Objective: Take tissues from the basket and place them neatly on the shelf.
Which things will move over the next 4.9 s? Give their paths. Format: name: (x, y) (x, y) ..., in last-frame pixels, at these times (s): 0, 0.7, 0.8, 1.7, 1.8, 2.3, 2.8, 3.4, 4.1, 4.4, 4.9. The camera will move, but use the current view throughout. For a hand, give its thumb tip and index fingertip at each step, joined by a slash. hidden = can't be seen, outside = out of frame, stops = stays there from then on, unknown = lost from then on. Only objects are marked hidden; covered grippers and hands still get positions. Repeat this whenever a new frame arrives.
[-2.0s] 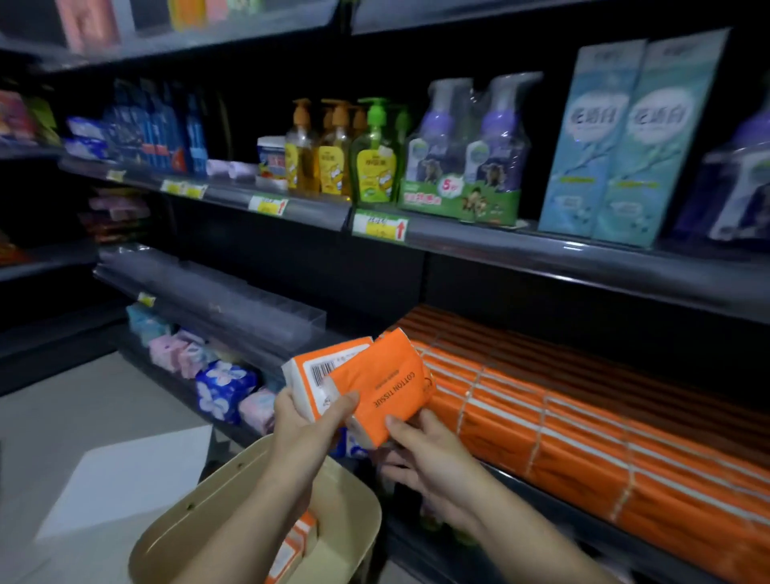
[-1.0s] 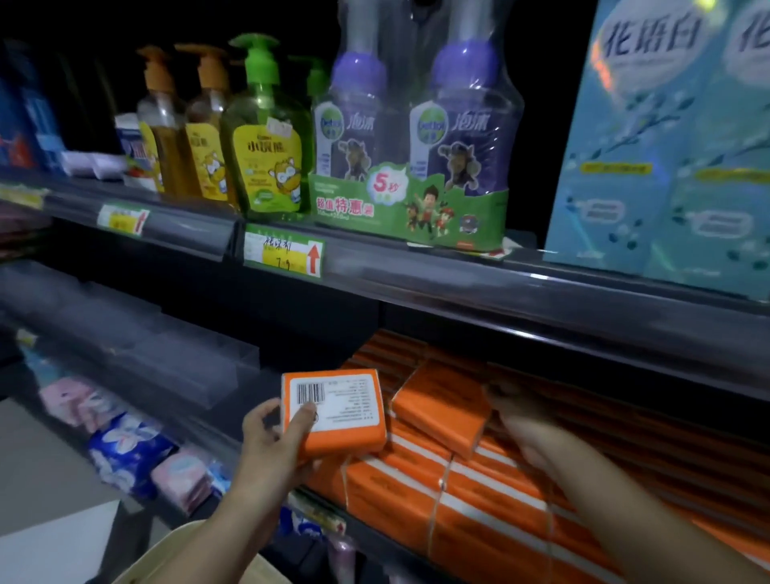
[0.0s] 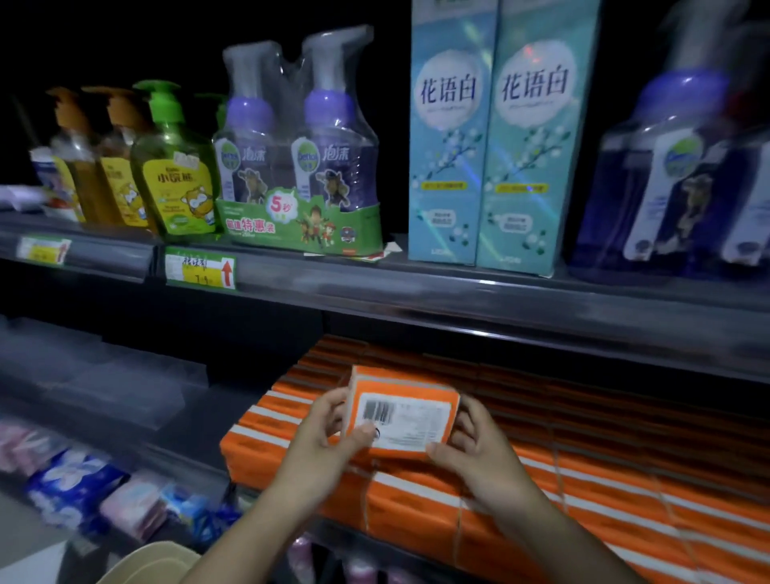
orange tissue pack: (340, 382) (340, 382) (340, 382) (378, 393) (377, 392) (373, 387) (359, 371) stops
orange tissue pack: (401, 414) (457, 442) (468, 444) (458, 411) (452, 407) (439, 403) stops
left hand: (385, 431)/(365, 394) (412, 494)/(407, 445) (390, 470)/(393, 429) (374, 424)/(375, 400) (372, 427)/(372, 403) (372, 411)/(376, 386) (319, 444)/(321, 415) outside outside outside outside
right hand: (422, 456)/(438, 393) (486, 452)/(482, 421) (500, 436)/(495, 421) (466, 437)/(470, 402) (461, 432)/(463, 398) (449, 425)/(453, 389) (442, 440)/(441, 401) outside outside outside outside

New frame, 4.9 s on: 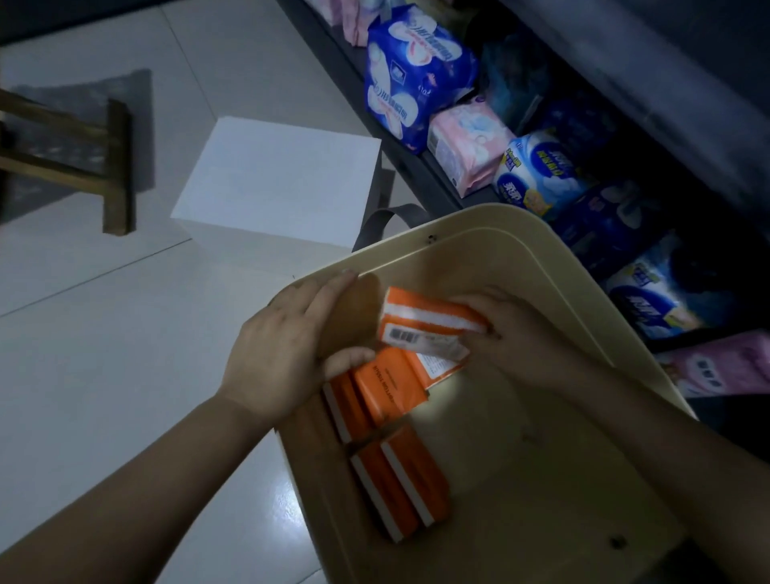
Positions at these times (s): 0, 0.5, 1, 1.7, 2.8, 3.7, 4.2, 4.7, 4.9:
orange tissue pack: (431, 324) (379, 325) (378, 317) (407, 318) hidden hidden outside outside outside
orange tissue pack: (416, 474) (416, 474) (428, 468) (564, 339) hidden hidden hidden hidden hidden
left hand: (374, 350)/(350, 272) (367, 342)/(332, 314) (369, 335)/(330, 308) (413, 328)/(374, 310) unknown
right hand: (458, 328)/(440, 294) (389, 436)/(401, 399) (403, 451)/(406, 422) (562, 370)/(568, 326) unknown

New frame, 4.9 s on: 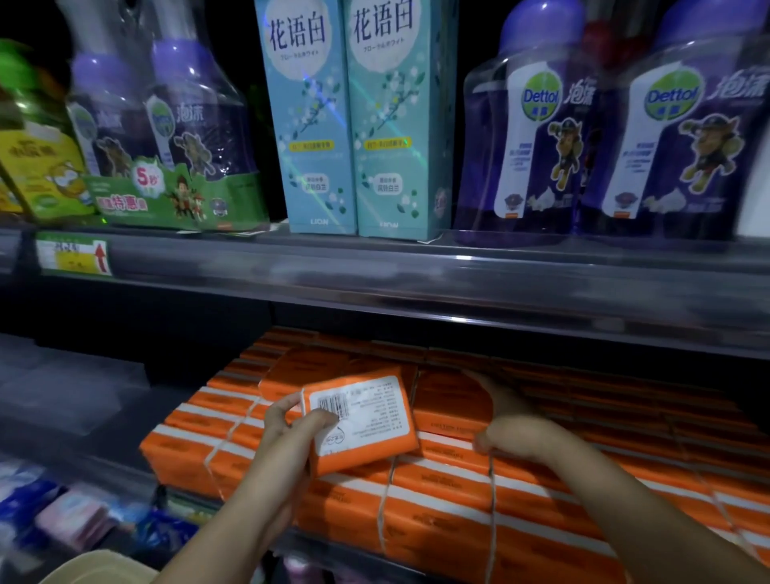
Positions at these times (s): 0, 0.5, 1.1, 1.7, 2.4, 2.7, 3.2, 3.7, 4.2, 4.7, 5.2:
orange tissue pack: (360, 419) (446, 422) (548, 440) (575, 410) (530, 416) (532, 414) (527, 404) stops
left hand: (335, 416)/(312, 390) (446, 407)/(421, 387) (514, 446)/(489, 409) (466, 455)/(469, 408) (414, 413)/(438, 379) (408, 422)/(429, 376) (253, 561)/(266, 520) outside outside outside outside
right hand: (472, 441)/(460, 363) (450, 515)/(447, 427) (612, 470)/(605, 442) (620, 432)/(622, 427) (568, 431)/(560, 397) (560, 435)/(564, 393) (460, 506)/(443, 464) outside outside outside outside

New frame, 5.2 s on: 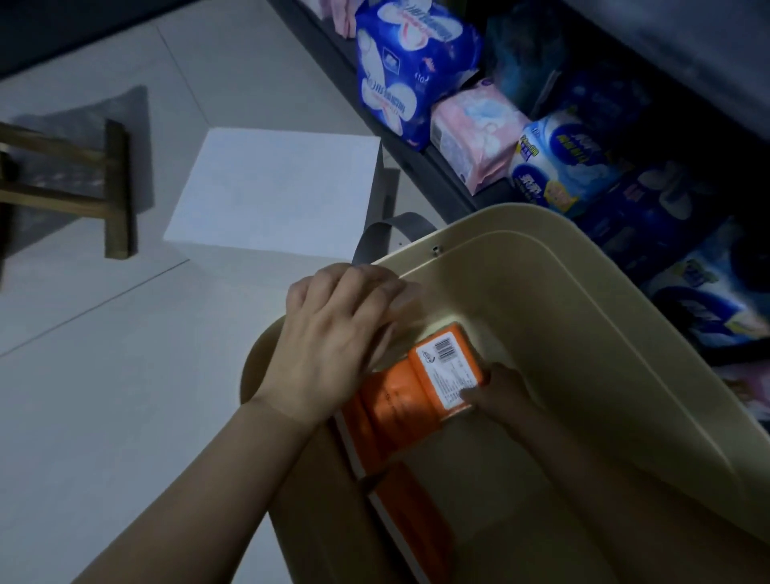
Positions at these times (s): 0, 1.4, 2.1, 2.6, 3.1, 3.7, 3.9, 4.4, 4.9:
orange tissue pack: (449, 370) (334, 284) (334, 304) hidden hidden hidden hidden hidden hidden
orange tissue pack: (401, 403) (396, 406) (645, 381) hidden hidden hidden hidden hidden hidden
left hand: (391, 321)/(393, 279) (319, 297)/(279, 266) (293, 310)/(238, 207) unknown
right hand: (461, 395)/(473, 376) (402, 438)/(405, 415) (712, 473)/(707, 422) unknown

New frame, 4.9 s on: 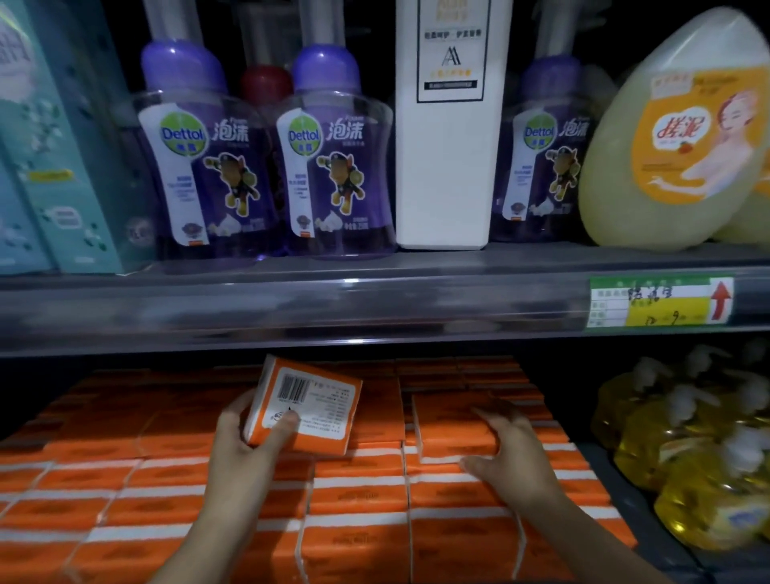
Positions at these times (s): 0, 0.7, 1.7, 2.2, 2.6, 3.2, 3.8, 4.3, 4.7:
orange tissue pack: (306, 406) (287, 407) (305, 410) (320, 414) (323, 436) (174, 534) (105, 479) (118, 484) (128, 471)
orange tissue pack: (455, 424) (456, 403) (455, 418) (433, 411) (457, 400) stops
left hand: (296, 412)/(268, 387) (273, 415)/(252, 396) (291, 416)/(268, 393) (303, 418)/(282, 394) (296, 467)/(309, 426) (33, 546)/(46, 500) (48, 482)/(31, 475) (77, 527)/(69, 464) (70, 528)/(58, 467)
right hand: (457, 458)/(473, 403) (466, 398)/(499, 357) (475, 460)/(456, 369) (460, 437)/(427, 372) (373, 379)/(366, 401) (194, 510)/(184, 477) (73, 538)/(98, 455) (133, 463)/(179, 409) (172, 456)/(206, 414)

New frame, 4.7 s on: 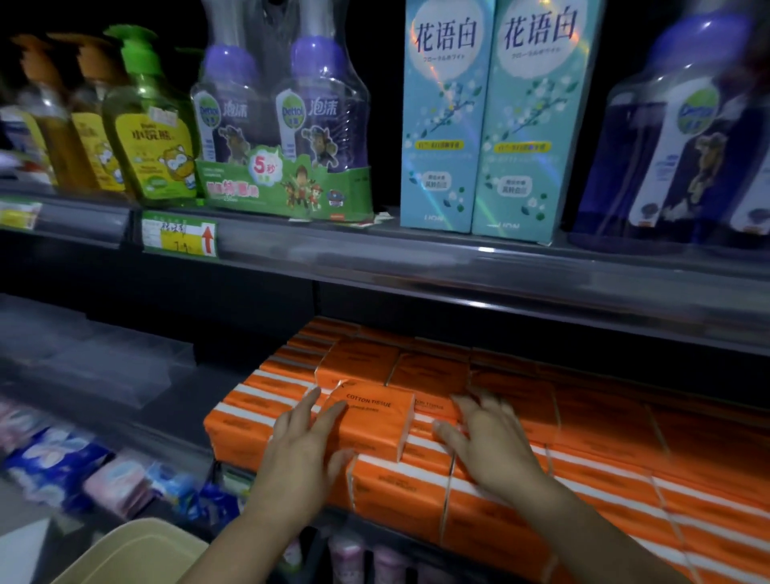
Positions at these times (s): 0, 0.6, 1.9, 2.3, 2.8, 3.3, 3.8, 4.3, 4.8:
orange tissue pack: hidden outside outside outside outside outside outside outside (158, 560)
orange tissue pack: hidden outside outside outside outside outside outside outside (300, 525)
left hand: (353, 447)/(343, 394) outside outside outside outside outside outside outside (222, 545)/(194, 475)
right hand: (434, 414)/(449, 383) outside outside outside outside outside outside outside (332, 541)/(331, 497)

